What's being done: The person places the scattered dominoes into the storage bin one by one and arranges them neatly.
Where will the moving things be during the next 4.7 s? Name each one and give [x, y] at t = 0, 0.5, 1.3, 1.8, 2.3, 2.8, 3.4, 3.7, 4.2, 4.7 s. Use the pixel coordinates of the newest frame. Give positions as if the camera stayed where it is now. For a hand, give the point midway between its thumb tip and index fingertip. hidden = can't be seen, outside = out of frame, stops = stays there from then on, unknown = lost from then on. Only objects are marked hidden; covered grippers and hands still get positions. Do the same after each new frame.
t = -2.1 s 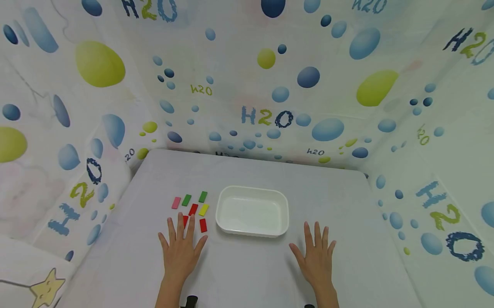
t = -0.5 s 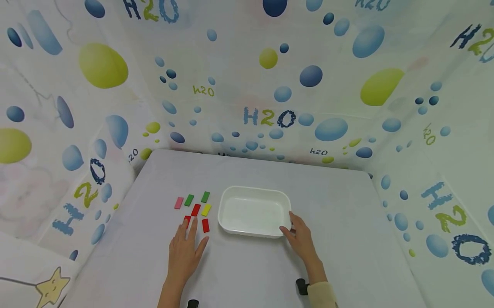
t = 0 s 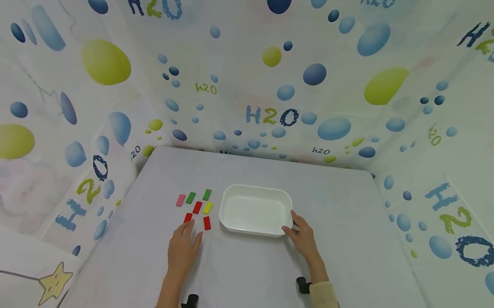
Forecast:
pink domino: [181, 200] [181, 200] [181, 200] [181, 202] [176, 201] [182, 192] [215, 186] [232, 188] [261, 199] [275, 206]
left hand: [191, 226] [168, 201] [174, 201] [175, 202] [171, 200] [176, 191] [210, 185] [226, 188] [255, 199] [268, 206]

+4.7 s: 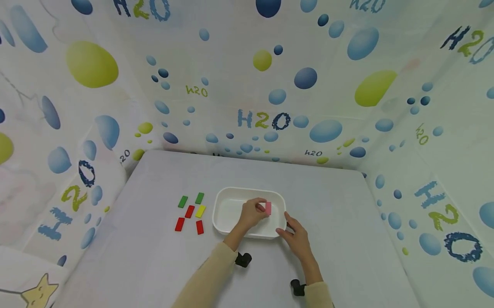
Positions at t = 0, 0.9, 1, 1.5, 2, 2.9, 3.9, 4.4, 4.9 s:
pink domino: [268, 208] [274, 215] stops
left hand: [262, 208] [266, 214] [267, 215] [267, 217] [266, 214] [208, 195] [173, 221] stops

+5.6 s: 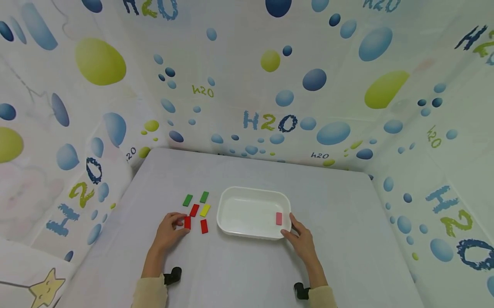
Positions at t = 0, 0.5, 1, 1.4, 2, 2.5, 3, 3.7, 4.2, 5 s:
red domino: [188, 222] [186, 222] [186, 212] [204, 197] [246, 197] [268, 206] [274, 212] [274, 216] stops
left hand: [181, 222] [181, 221] [179, 211] [197, 197] [239, 196] [261, 206] [266, 211] [267, 215] [266, 216] [267, 206]

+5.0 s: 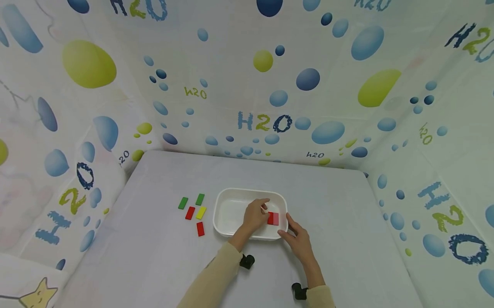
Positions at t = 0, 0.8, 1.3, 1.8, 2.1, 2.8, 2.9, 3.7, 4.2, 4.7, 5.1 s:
red domino: [200, 229] [200, 229] [200, 229] [200, 229] [200, 229] [201, 228] [201, 228] [196, 226] [200, 213] [217, 207] [242, 206]
left hand: [263, 207] [204, 200] [185, 222] [191, 226] [193, 227] [194, 228] [194, 228] [189, 226] [193, 214] [210, 207] [235, 205]

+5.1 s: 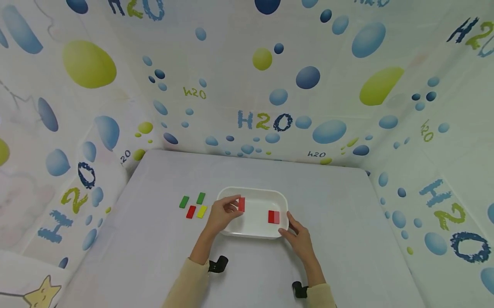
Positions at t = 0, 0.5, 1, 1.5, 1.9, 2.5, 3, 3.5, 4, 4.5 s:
red domino: [242, 204] [254, 204] [262, 206] [266, 211] [265, 213] stops
left hand: [235, 204] [248, 204] [255, 205] [258, 211] [259, 213] [258, 214] [259, 215] [259, 215] [259, 206] [190, 184]

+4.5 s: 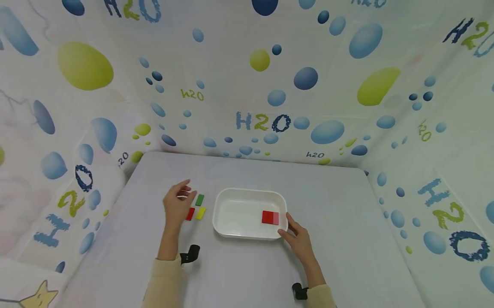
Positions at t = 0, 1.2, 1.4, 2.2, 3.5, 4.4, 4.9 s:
green domino: [182, 204] [182, 204] [182, 204] [182, 203] [180, 202] [182, 193] [194, 181]
left hand: [188, 186] [174, 204] [175, 203] [177, 204] [173, 203] [175, 192] [188, 181]

